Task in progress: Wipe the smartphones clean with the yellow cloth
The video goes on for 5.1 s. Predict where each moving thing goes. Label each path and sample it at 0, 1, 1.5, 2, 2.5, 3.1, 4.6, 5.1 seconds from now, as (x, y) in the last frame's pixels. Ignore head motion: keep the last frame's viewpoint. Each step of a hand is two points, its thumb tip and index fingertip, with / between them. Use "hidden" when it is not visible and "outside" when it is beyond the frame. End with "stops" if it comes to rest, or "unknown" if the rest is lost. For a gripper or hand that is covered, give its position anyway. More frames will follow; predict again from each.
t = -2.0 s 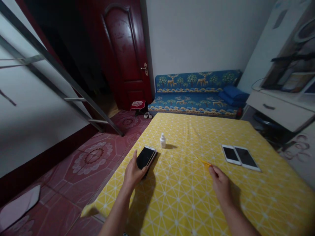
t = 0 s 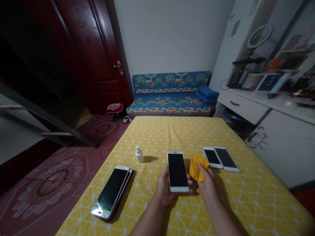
white smartphone: (178, 171) (184, 179) (184, 178) (184, 178) (184, 177) (179, 172) (166, 164) (171, 165)
yellow cleaning cloth: (198, 168) (185, 167) (185, 165) (182, 167) (183, 168) (177, 174) (171, 182) (173, 181)
left hand: (167, 163)/(186, 171) (181, 173)/(192, 172) (180, 172)/(192, 173) (180, 172)/(191, 169) (178, 170)/(191, 169) (175, 167)/(184, 169) (157, 160)/(174, 162) (161, 161)/(180, 167)
right hand: (198, 163)/(198, 162) (189, 171)/(183, 160) (192, 170)/(185, 158) (188, 172)/(182, 161) (187, 174)/(180, 163) (183, 180)/(172, 171) (178, 188)/(165, 185) (181, 184)/(169, 180)

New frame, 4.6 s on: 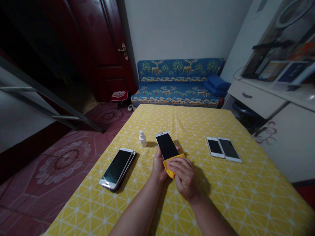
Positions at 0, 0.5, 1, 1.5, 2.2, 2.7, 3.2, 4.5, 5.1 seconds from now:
white smartphone: (168, 149) (172, 150) (181, 159) (175, 151) (182, 162) (180, 159) (170, 151) (182, 163) (184, 174)
yellow cleaning cloth: (172, 165) (173, 164) (185, 153) (174, 164) (183, 152) (185, 153) (176, 164) (194, 150) (200, 156)
left hand: (159, 145)/(176, 148) (163, 146)/(181, 153) (172, 150)/(188, 157) (162, 147)/(179, 155) (171, 153)/(189, 162) (170, 149)/(187, 157) (164, 148)/(175, 150) (179, 155)/(183, 158) (182, 165)/(184, 168)
right hand: (178, 171)/(166, 167) (181, 167)/(170, 163) (192, 158)/(185, 148) (178, 167)/(168, 166) (190, 157)/(182, 147) (191, 157)/(183, 148) (181, 166)/(170, 166) (199, 157)/(194, 146) (197, 158)/(195, 152)

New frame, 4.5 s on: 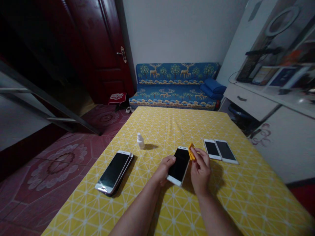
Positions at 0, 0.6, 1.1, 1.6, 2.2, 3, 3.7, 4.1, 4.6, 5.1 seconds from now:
white smartphone: (179, 165) (182, 177) (181, 177) (180, 174) (177, 158) (167, 150) (179, 159) (178, 159) (184, 157) (183, 157)
yellow cleaning cloth: (191, 152) (197, 158) (185, 152) (186, 155) (187, 158) (174, 165) (194, 154) (191, 161) (196, 159) (189, 158)
left hand: (177, 157)/(181, 161) (179, 168)/(181, 171) (178, 169)/(180, 173) (177, 166)/(180, 169) (173, 155)/(175, 158) (165, 149)/(166, 154) (175, 156)/(179, 157) (176, 155)/(175, 147) (183, 163)/(178, 149) (186, 168)/(182, 149)
right hand: (196, 159)/(192, 149) (195, 160)/(192, 154) (187, 161)/(187, 153) unknown

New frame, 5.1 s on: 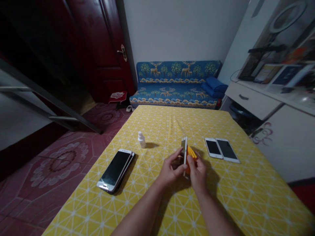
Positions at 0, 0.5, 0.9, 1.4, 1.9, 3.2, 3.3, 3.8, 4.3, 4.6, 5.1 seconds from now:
white smartphone: (185, 156) (176, 150) (184, 160) (188, 166) (187, 168) (173, 150) (174, 150) (178, 154) (183, 158) (180, 155) (181, 156)
yellow cleaning cloth: (191, 157) (176, 166) (186, 158) (197, 153) (192, 157) (181, 164) (183, 162) (183, 160) (192, 152) (182, 157) (190, 159)
left hand: (188, 166)/(184, 148) (171, 152)/(173, 144) (179, 159)/(185, 151) (185, 171)/(190, 157) (187, 172)/(190, 159) (167, 150)/(177, 150) (167, 151)/(176, 149) (172, 154)/(177, 148) (178, 160)/(184, 151) (175, 156)/(178, 148) (175, 156)/(178, 148)
right hand: (188, 156)/(187, 152) (184, 169)/(172, 163) (192, 163)/(183, 152) (201, 158)/(197, 146) (198, 163)/(187, 153) (189, 167)/(178, 163) (191, 166)/(180, 161) (190, 163)/(179, 157) (199, 159)/(191, 147) (190, 162)/(180, 153) (192, 155)/(192, 152)

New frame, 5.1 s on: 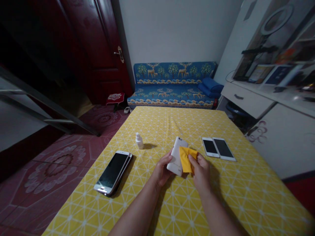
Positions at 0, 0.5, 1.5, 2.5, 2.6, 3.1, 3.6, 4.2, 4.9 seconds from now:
white smartphone: (178, 156) (178, 156) (175, 155) (175, 152) (174, 151) (180, 156) (181, 161) (178, 157) (173, 151)
yellow cleaning cloth: (187, 159) (189, 159) (181, 158) (174, 160) (173, 161) (177, 157) (185, 152) (183, 153) (174, 162)
left hand: (173, 157)/(176, 148) (172, 156)/(176, 149) (169, 154)/(173, 149) (169, 154)/(173, 147) (168, 152)/(173, 147) (174, 155)/(180, 151) (178, 162)/(184, 153) (172, 157)/(176, 148) (168, 153)/(170, 146)
right hand: (189, 155)/(189, 152) (189, 156)/(192, 152) (183, 159)/(182, 148) (178, 166)/(172, 164) (176, 167)/(170, 163) (181, 163)/(174, 150) (189, 158)/(187, 144) (188, 159)/(182, 146) (179, 166)/(171, 155)

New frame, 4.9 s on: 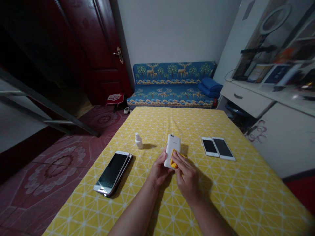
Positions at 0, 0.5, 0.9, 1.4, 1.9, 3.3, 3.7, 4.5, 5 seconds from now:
white smartphone: (173, 151) (174, 151) (180, 156) (181, 163) (181, 161) (183, 169) (181, 162) (173, 152) (167, 148)
yellow cleaning cloth: (174, 162) (171, 162) (176, 157) (183, 153) (188, 150) (192, 150) (194, 150) (179, 155) (169, 164)
left hand: (167, 154)/(169, 146) (167, 153)/(172, 151) (172, 157)/(177, 155) (177, 163)/(184, 156) (176, 163)/(182, 154) (180, 170)/(187, 160) (175, 163)/(183, 153) (166, 154)/(168, 145) (164, 152)/(162, 143)
right hand: (179, 166)/(170, 155) (175, 168)/(171, 154) (180, 163)/(175, 149) (185, 159)/(183, 145) (190, 157)/(189, 144) (196, 156)/(191, 145) (196, 154)/(194, 145) (184, 160)/(177, 151) (175, 167)/(166, 159)

